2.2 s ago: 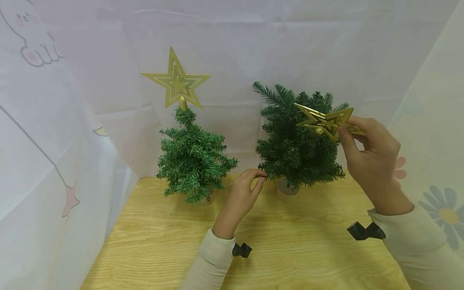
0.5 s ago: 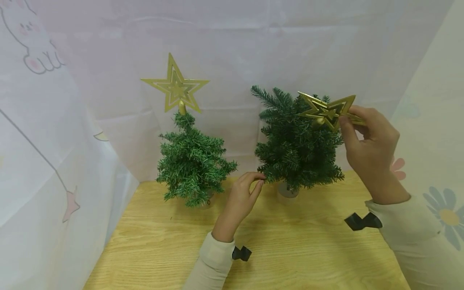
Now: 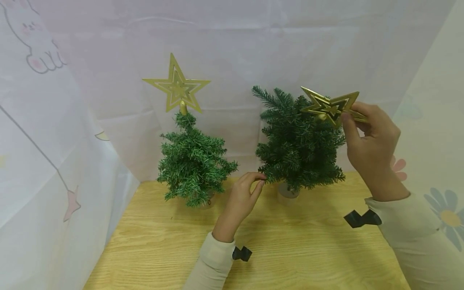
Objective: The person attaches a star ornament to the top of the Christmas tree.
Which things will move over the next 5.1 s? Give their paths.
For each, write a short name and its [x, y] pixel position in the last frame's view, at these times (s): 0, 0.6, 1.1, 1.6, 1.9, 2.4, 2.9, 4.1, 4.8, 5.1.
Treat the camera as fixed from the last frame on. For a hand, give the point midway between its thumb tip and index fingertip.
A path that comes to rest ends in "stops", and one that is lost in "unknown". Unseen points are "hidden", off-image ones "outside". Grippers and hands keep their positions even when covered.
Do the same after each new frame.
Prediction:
gold star tree topper: [331, 108] [330, 106] [327, 107] [325, 108] [324, 108] [320, 108] [316, 110] [308, 115] stops
right hand: [339, 109] [337, 105] [335, 106] [334, 107] [332, 107] [329, 107] [326, 109] [317, 112] stops

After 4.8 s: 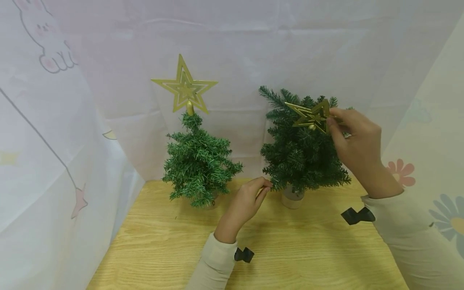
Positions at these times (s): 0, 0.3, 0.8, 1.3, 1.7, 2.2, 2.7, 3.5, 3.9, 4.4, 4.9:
gold star tree topper: [314, 118] [315, 115] [317, 113] [318, 110] [319, 110] [324, 105] stops
right hand: [323, 114] [324, 111] [323, 107] [324, 103] [325, 102] [329, 101] stops

